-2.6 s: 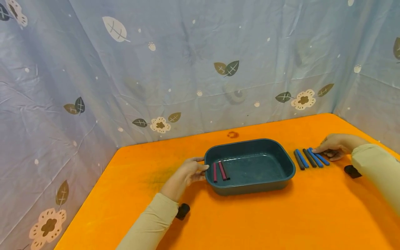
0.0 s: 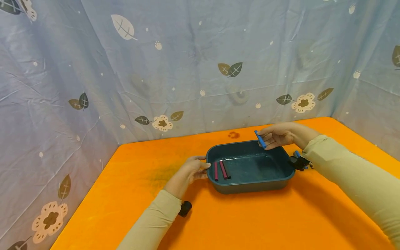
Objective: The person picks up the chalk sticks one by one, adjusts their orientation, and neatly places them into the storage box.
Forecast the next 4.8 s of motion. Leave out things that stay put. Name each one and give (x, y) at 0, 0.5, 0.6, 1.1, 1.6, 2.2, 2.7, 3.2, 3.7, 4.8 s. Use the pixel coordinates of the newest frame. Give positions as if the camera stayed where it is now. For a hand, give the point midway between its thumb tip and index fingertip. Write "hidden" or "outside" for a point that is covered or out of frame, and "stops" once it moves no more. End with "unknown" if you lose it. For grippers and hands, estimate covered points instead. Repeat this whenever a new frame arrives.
blue chalk stick: (261, 139) (249, 144) (246, 146) (241, 154) (236, 165) (230, 168) stops
right hand: (259, 136) (247, 142) (246, 144) (241, 151) (235, 162) (231, 164) (236, 154) (247, 140) (263, 133) (298, 138)

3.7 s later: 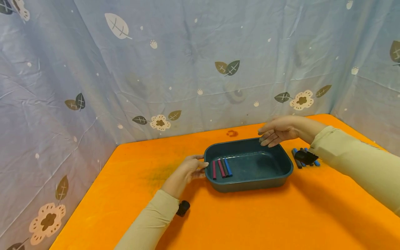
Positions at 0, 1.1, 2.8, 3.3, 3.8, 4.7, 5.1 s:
blue chalk stick: (314, 160) (314, 160) hidden hidden (314, 156) (295, 143) (280, 138)
right hand: (260, 132) (296, 136) unknown

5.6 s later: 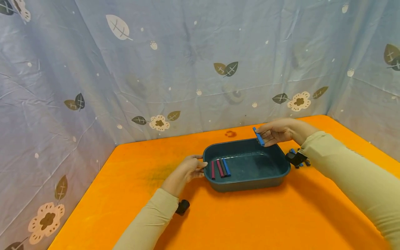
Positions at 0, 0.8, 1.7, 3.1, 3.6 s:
blue chalk stick: (259, 137) (239, 149) (233, 165) stops
right hand: (258, 133) (239, 147) (232, 162) (253, 135) (274, 132)

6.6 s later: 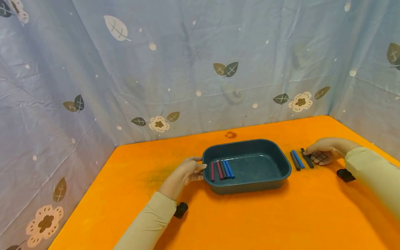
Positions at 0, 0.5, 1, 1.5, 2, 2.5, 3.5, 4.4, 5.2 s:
black chalk stick: (308, 158) (308, 151) (298, 147) (282, 143) (264, 142) (252, 141) (239, 164) (233, 169) (233, 169)
right hand: (309, 156) (308, 150) (299, 145) (283, 141) (268, 138) (255, 138) (238, 162) (235, 164) (252, 136)

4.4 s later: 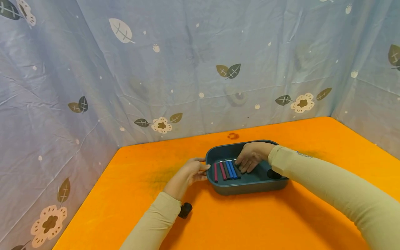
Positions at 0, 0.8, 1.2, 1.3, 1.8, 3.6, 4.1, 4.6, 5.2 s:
blue chalk stick: (302, 161) (302, 161) (302, 161) (302, 161) (302, 161) (302, 161) (303, 160) (303, 159) (296, 148)
right hand: (238, 165) (255, 136) (265, 134) (268, 134) (282, 134) unknown

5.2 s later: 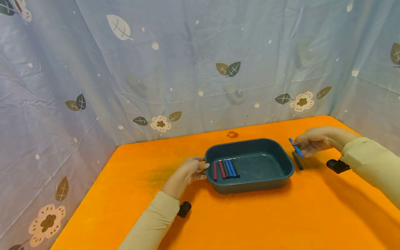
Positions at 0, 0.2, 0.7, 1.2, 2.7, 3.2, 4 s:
blue chalk stick: (296, 147) (290, 144) (274, 142) (263, 143) (239, 167) stops
right hand: (295, 147) (290, 142) (274, 139) (263, 140) (244, 162) (251, 143) (279, 136)

